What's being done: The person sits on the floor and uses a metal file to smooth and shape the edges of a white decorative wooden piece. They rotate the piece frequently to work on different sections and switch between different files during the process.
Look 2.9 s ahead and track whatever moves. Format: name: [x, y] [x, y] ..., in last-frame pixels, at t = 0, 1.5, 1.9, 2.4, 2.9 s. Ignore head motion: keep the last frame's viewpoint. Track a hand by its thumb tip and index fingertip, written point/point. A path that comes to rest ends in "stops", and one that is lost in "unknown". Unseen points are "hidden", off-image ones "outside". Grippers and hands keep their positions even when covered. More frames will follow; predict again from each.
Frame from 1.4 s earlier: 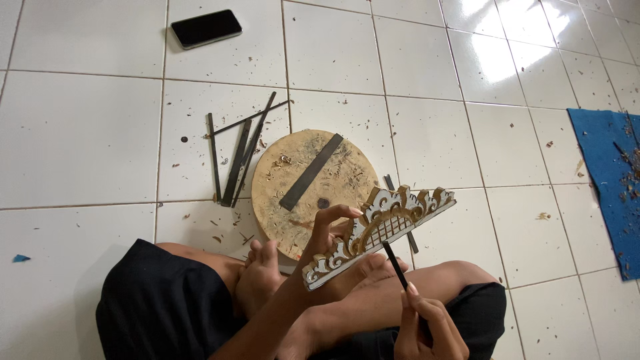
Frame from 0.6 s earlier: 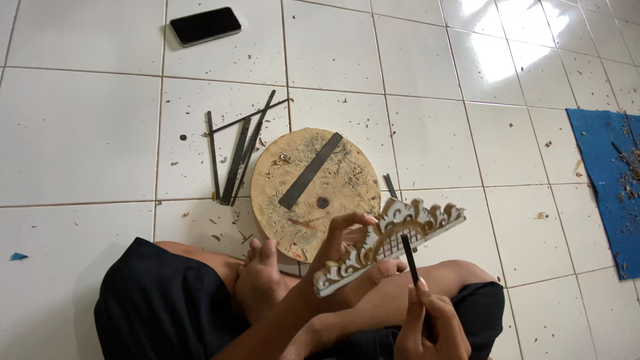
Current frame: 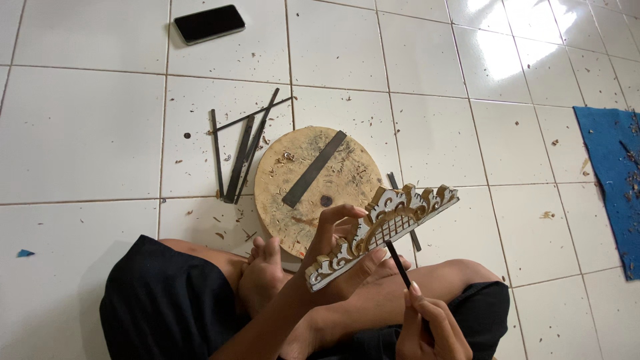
white and gold carved wooden ornament: [385, 227] [386, 223] [394, 227] [385, 222] [397, 240]
left hand: [381, 250]/[363, 217] [395, 269]/[370, 217] [389, 256]/[372, 213] [380, 247]/[361, 208] [392, 263]/[382, 222]
right hand: [409, 291]/[405, 299] [408, 290]/[401, 297] [405, 283]/[404, 288] [407, 284]/[406, 288] [412, 276]/[409, 293]

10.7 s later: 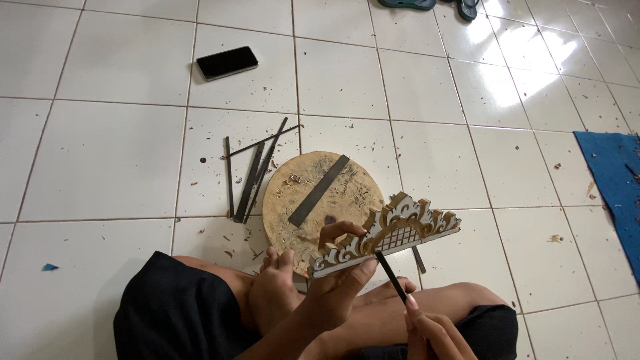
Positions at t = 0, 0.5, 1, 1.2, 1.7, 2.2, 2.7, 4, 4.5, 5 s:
narrow flat metal file: [393, 279] [390, 280] [395, 283] [398, 284] [394, 283] [403, 276] [399, 279] [408, 274] [406, 270] [418, 275]
left hand: [367, 261]/[360, 238] [371, 264]/[366, 240] [379, 272]/[369, 243] [372, 267]/[371, 243] [373, 266]/[369, 240] [380, 270]/[375, 245] [374, 258]/[363, 234] [386, 263]/[374, 242] [394, 271]/[372, 240] [385, 263]/[367, 233]
right hand: [410, 311]/[404, 304] [399, 310]/[391, 311] [407, 319]/[402, 308] [410, 317]/[406, 311] [403, 316]/[397, 311] [410, 307]/[403, 306] [408, 309]/[403, 313] [416, 300]/[409, 308] [411, 297]/[408, 300] [419, 307]/[420, 302]

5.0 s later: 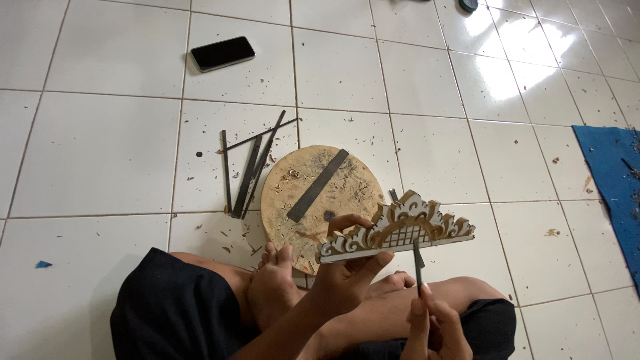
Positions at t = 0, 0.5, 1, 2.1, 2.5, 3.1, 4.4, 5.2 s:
white and gold carved wooden ornament: [401, 230] [403, 231] [409, 236] [409, 236] [416, 243] [408, 236] [408, 243] [399, 231]
narrow flat metal file: [418, 268] [401, 274] [404, 275] [404, 275] [413, 267] [404, 274] [420, 268] [433, 270]
left hand: [386, 256]/[367, 226] [381, 255]/[364, 229] [386, 264]/[368, 239] [388, 263]/[376, 240] [394, 269]/[377, 243] [390, 266]/[365, 239] [389, 266]/[372, 244] [378, 250]/[357, 222]
right hand: [419, 300]/[420, 295] [405, 304]/[400, 305] [404, 303]/[400, 297] [408, 305]/[405, 303] [415, 294]/[411, 293] [407, 303]/[401, 301] [424, 297]/[423, 294] [434, 303]/[435, 296]

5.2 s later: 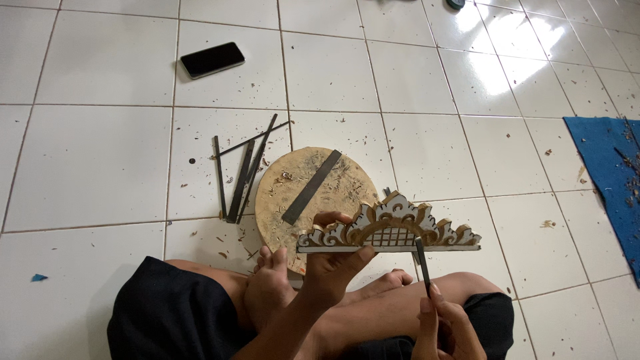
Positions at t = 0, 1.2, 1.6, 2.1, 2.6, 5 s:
white and gold carved wooden ornament: [389, 229] [393, 240] [390, 247] [393, 236] [388, 246] [44, 272]
narrow flat metal file: [425, 267] [424, 258] [421, 256] [432, 257] [423, 254] [486, 341]
left hand: [369, 249]/[347, 222] [378, 262]/[364, 242] [397, 271]/[380, 256] [381, 258]/[363, 237] [391, 268]/[378, 249] outside
right hand: [427, 300]/[427, 293] [434, 289]/[427, 285] [423, 283]/[425, 284] [431, 284]/[434, 285] [427, 279]/[426, 282] outside

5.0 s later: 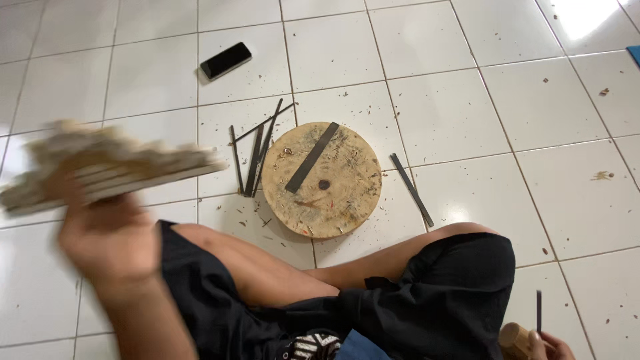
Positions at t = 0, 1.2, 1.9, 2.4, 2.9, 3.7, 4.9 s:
white and gold carved wooden ornament: [108, 168] [303, 117] [312, 119] [197, 117] [199, 116] [204, 116] [239, 99]
narrow flat metal file: [539, 315] [442, 164] [455, 183] stops
thin dark metal file: [262, 123] [262, 123] [262, 123] [262, 123] [262, 123] [280, 112] [318, 107]
left hand: [73, 183]/[72, 147] [296, 121]/[300, 126] [301, 124]/[296, 121] [187, 126]/[186, 123] [187, 121]/[190, 121] [194, 117]/[197, 121] [226, 105]/[223, 95]
right hand: [532, 331]/[536, 334] [446, 172]/[452, 170] [430, 190]/[435, 187] [417, 179]/[422, 177] [307, 122]/[304, 121] [290, 132]/[273, 124] [346, 118]/[350, 103]

